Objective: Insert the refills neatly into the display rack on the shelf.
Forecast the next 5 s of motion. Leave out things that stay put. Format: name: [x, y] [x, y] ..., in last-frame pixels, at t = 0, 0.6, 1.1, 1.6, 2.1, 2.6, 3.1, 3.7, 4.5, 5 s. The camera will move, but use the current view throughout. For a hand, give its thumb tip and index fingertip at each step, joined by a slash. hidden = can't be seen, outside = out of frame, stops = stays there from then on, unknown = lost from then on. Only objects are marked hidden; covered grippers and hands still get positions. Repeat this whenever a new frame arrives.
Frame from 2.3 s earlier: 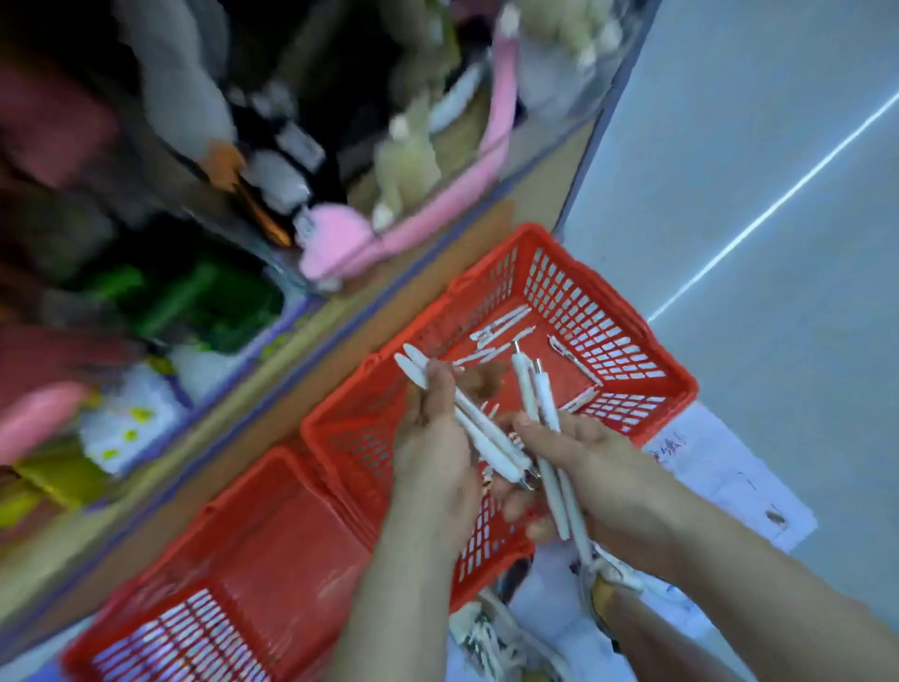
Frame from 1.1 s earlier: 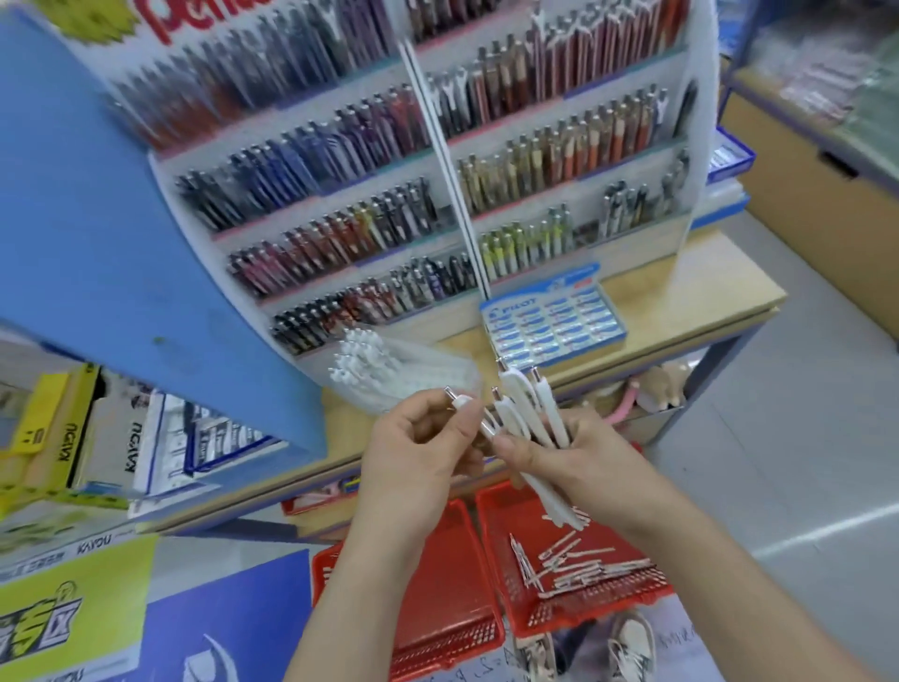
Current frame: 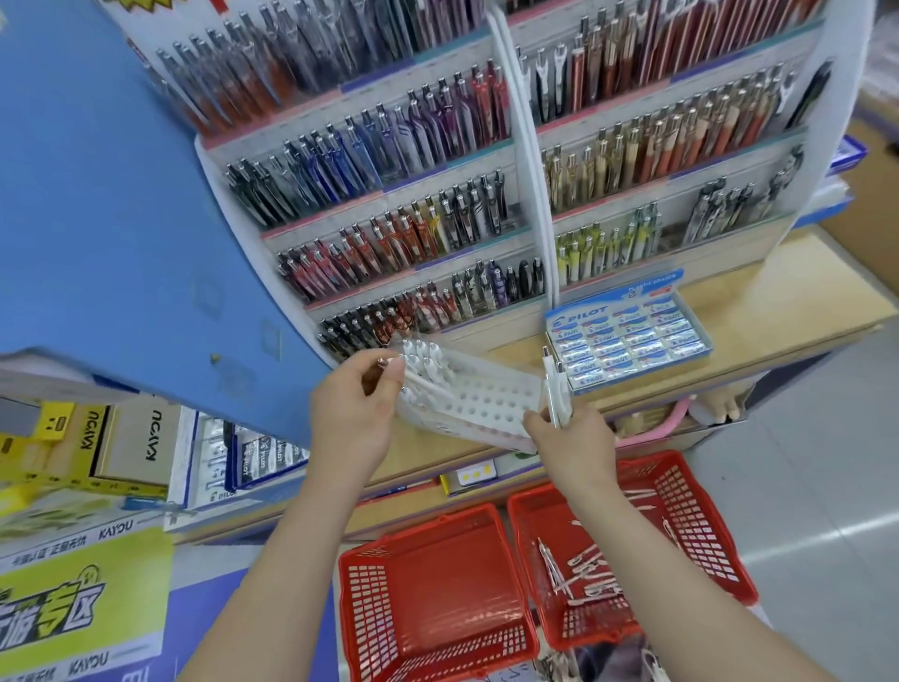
clear plastic pen holder: [471, 397] [479, 398] [475, 396] [478, 395] [479, 396] [502, 410] [502, 410] [474, 398] stops
bunch of white pens: [556, 389] [559, 387] [559, 390] [559, 390] [560, 389] [606, 432] [677, 443] [576, 388] [535, 418] [534, 405]
white pen: hidden hidden hidden hidden hidden [564, 405] [607, 475] [417, 384] hidden hidden
left hand: [397, 354]/[407, 357] [407, 362]/[422, 356] [405, 368]/[413, 359] [420, 370]/[424, 361] [421, 367]/[423, 361] [521, 379]/[531, 378] [525, 442]/[533, 429] [395, 369]/[396, 367] [416, 385]/[415, 380] [416, 379]/[413, 384]
right hand: [530, 416]/[541, 437] [531, 418]/[545, 428] [527, 412]/[539, 396] [529, 410]/[537, 395] [538, 400]/[539, 389] [573, 433]/[545, 430] [624, 463]/[630, 480] [544, 411]/[548, 429] [509, 433]/[515, 447] [522, 416]/[525, 438]

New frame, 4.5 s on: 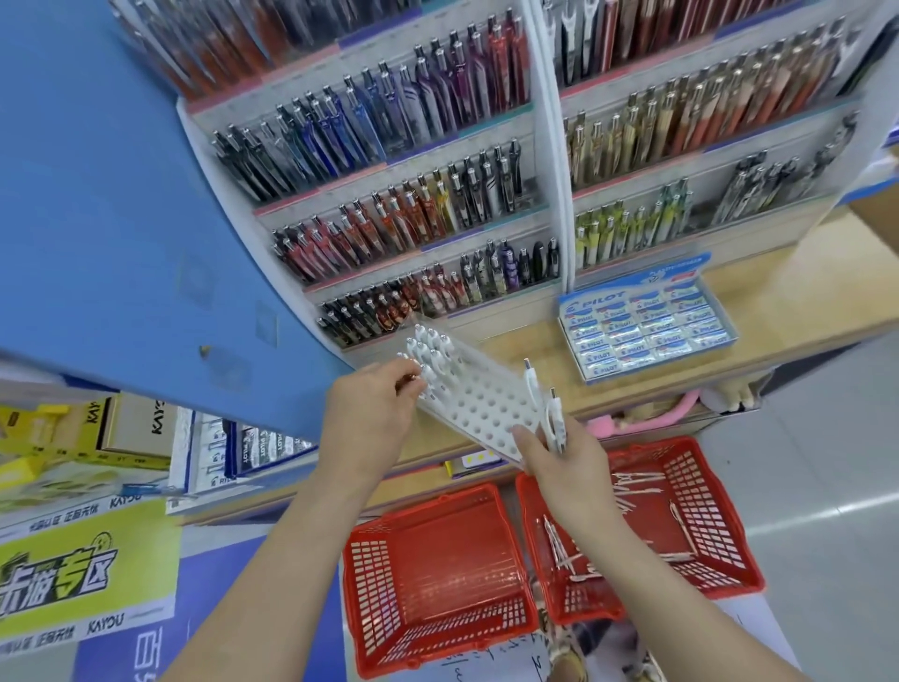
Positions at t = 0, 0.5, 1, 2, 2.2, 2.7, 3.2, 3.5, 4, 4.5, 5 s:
bunch of white pens: [546, 412] [546, 400] [564, 400] [584, 400] [579, 399] [565, 392] [554, 402] [525, 401] hidden hidden hidden
left hand: [421, 376]/[420, 370] [421, 369]/[418, 374] [485, 374]/[485, 362] [455, 322]/[453, 323] [456, 323]/[454, 325] [460, 327]/[458, 323] [462, 324]/[463, 325] [501, 367]/[502, 371] [406, 333]/[413, 330] [444, 347]/[445, 345] [452, 353]/[452, 353]
right hand: [518, 427]/[525, 442] [532, 410]/[535, 434] [507, 420]/[499, 428] [580, 393]/[556, 400] [577, 403]/[553, 404] [567, 403]/[541, 409] [567, 403]/[543, 429] [549, 403]/[542, 444] [538, 415]/[535, 420] [525, 419]/[537, 410] [534, 418]/[541, 405]

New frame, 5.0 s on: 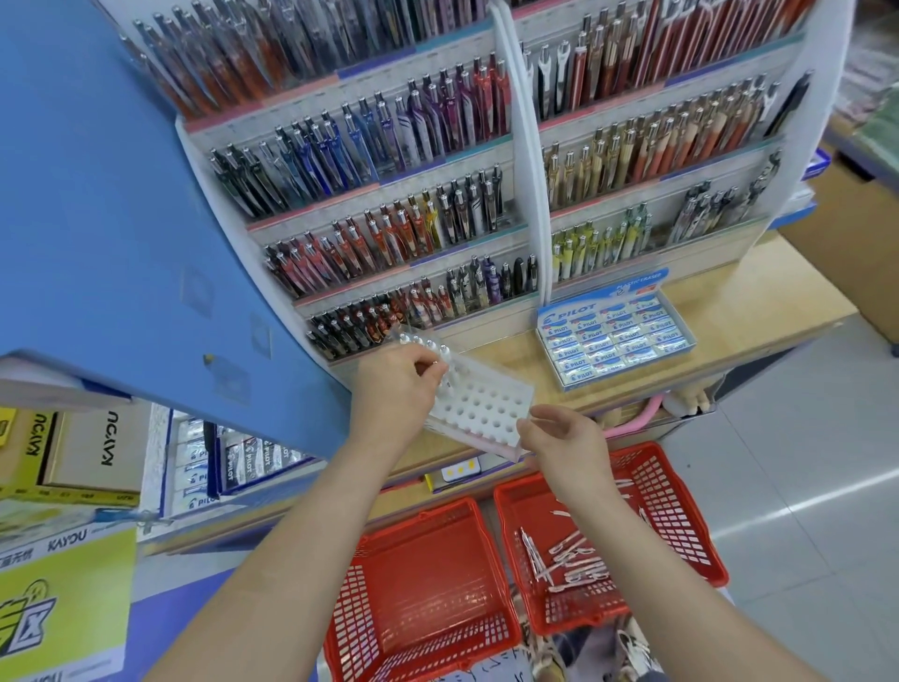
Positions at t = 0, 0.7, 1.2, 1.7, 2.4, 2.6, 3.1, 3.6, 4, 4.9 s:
clear plastic pen holder: [472, 399] [458, 387] stops
bunch of white pens: hidden hidden hidden [595, 555] [589, 546] [615, 536] [726, 496] outside [766, 409] [551, 363]
white pen: hidden hidden hidden hidden [567, 533] [574, 527] [673, 492] [811, 484] [620, 430] [423, 378]
left hand: [443, 361]/[443, 361] [449, 360]/[457, 354] [583, 547]/[593, 543] [570, 562]/[567, 549] [563, 542]/[558, 544] [568, 529]/[576, 536] [670, 508]/[686, 524] [781, 509]/[795, 482] [584, 426]/[583, 399] [403, 357]/[408, 351]
right hand: [521, 421]/[527, 409] [585, 413]/[578, 412] [700, 525]/[691, 516] [614, 557]/[607, 539] [606, 554]/[599, 549] [609, 541]/[609, 542] [684, 483]/[705, 509] [844, 402]/[834, 456] [680, 414]/[676, 418] [522, 385]/[537, 408]

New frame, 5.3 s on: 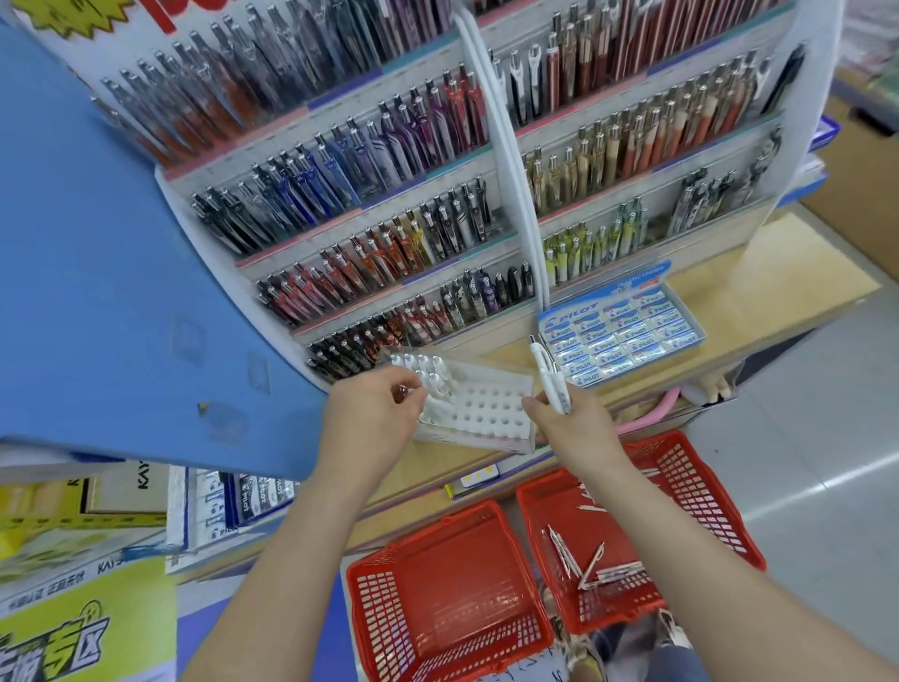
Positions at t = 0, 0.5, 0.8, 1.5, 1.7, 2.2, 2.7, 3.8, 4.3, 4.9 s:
bunch of white pens: [551, 377] [553, 376] [551, 377] [560, 373] [555, 395] [575, 388] [547, 399] [578, 451] [573, 459] [569, 426]
white pen: hidden hidden hidden hidden [503, 375] [448, 378] hidden hidden hidden hidden
white pen: hidden hidden hidden hidden hidden hidden hidden [567, 457] [532, 416] [485, 437]
left hand: [424, 383]/[425, 384] [426, 385]/[424, 371] [420, 382]/[422, 373] [427, 382]/[430, 372] [462, 345]/[473, 357] [400, 369]/[405, 361] [428, 355]/[425, 346] [443, 366]/[448, 336] [497, 459]/[518, 462] [428, 428]/[432, 417]
right hand: [526, 400]/[543, 418] [526, 401]/[541, 416] [526, 401]/[539, 418] [542, 389]/[544, 401] [517, 402]/[510, 403] [540, 384]/[553, 415] [521, 414]/[539, 407] [566, 379]/[548, 403] [574, 363]/[545, 380] [535, 412]/[508, 417]

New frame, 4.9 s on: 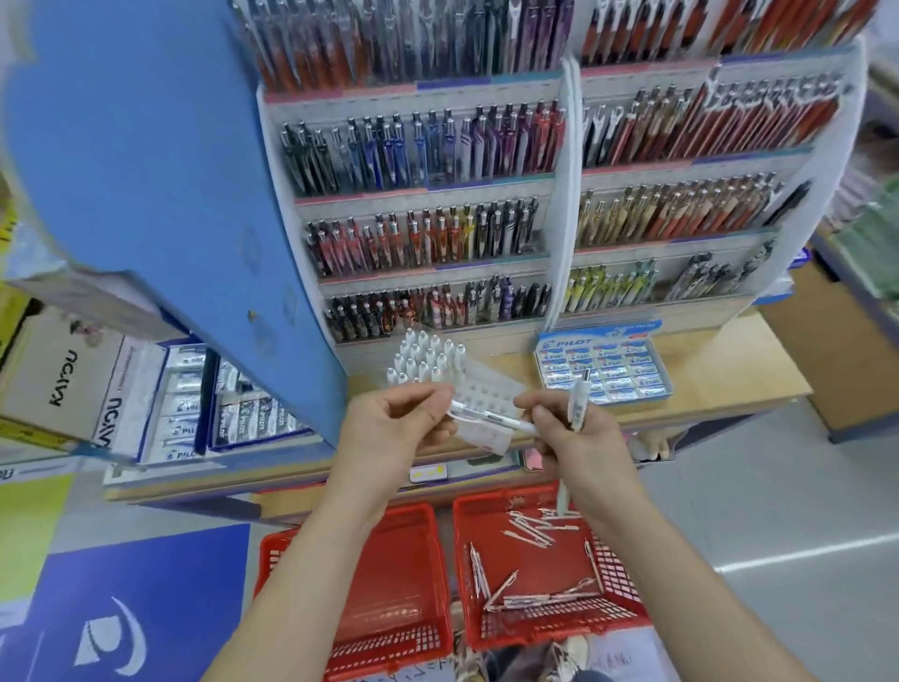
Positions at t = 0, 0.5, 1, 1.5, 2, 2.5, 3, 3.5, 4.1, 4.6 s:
clear plastic pen holder: [464, 389] [464, 389] [464, 389] [464, 389] [464, 389] [461, 394] [454, 399] stops
bunch of white pens: [575, 422] [563, 449] [566, 447] [556, 424] [528, 412] [452, 375] [429, 361] hidden hidden hidden
left hand: [445, 395]/[449, 388] [441, 335]/[442, 339] [460, 336]/[452, 345] [472, 349]/[461, 348] [498, 367]/[501, 366] [427, 337]/[439, 335] [419, 345]/[420, 342] [429, 361]/[428, 357] [429, 377]/[425, 385] [430, 384]/[430, 390]
right hand: [537, 409]/[516, 406] [556, 402]/[538, 395] [558, 403]/[530, 403] [551, 404]/[526, 408] [527, 404]/[511, 411] [517, 396]/[523, 399] [512, 426]/[527, 396] [493, 438]/[500, 404] [505, 420]/[510, 392] [512, 412]/[529, 386]

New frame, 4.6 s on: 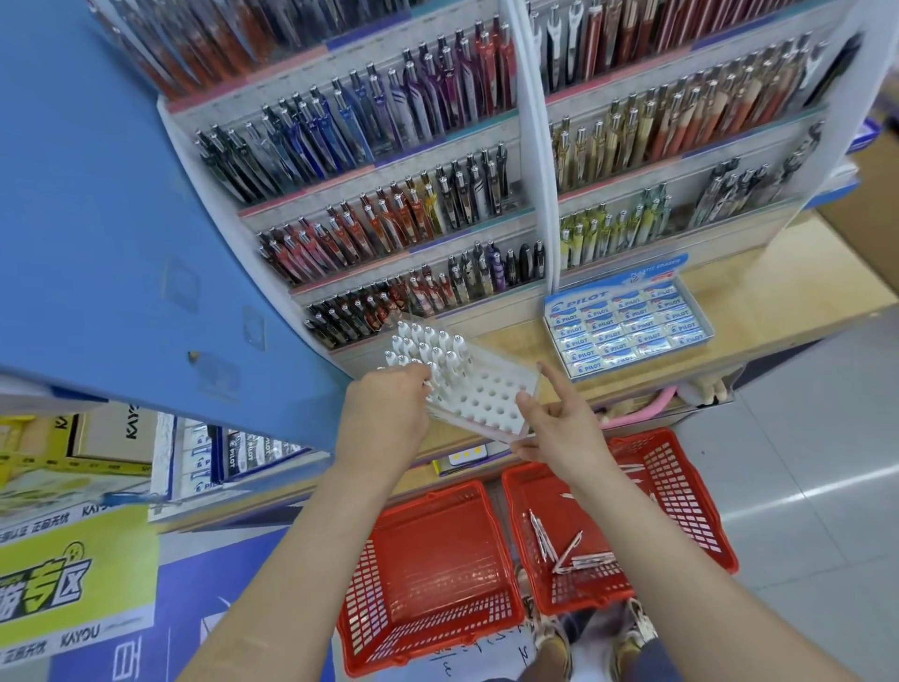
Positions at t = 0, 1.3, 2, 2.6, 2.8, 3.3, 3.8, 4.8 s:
bunch of white pens: [592, 486] [592, 486] [613, 492] [626, 486] [652, 512] [759, 493] outside [608, 359]
white pen: hidden hidden hidden [588, 504] [618, 510] [740, 516] [889, 522] [495, 380]
left hand: [421, 382]/[423, 387] [579, 526]/[585, 518] [579, 506]/[578, 492] [586, 515]/[589, 527] [620, 522]/[621, 537] [764, 527]/[769, 552] [871, 541]/outside [437, 371]/[439, 361]
right hand: [520, 394]/[537, 360] [668, 533]/[661, 520] [624, 491]/[620, 476] [625, 499]/[629, 501] [631, 497]/[644, 509] [730, 489]/[756, 502] outside [562, 396]/[571, 394]

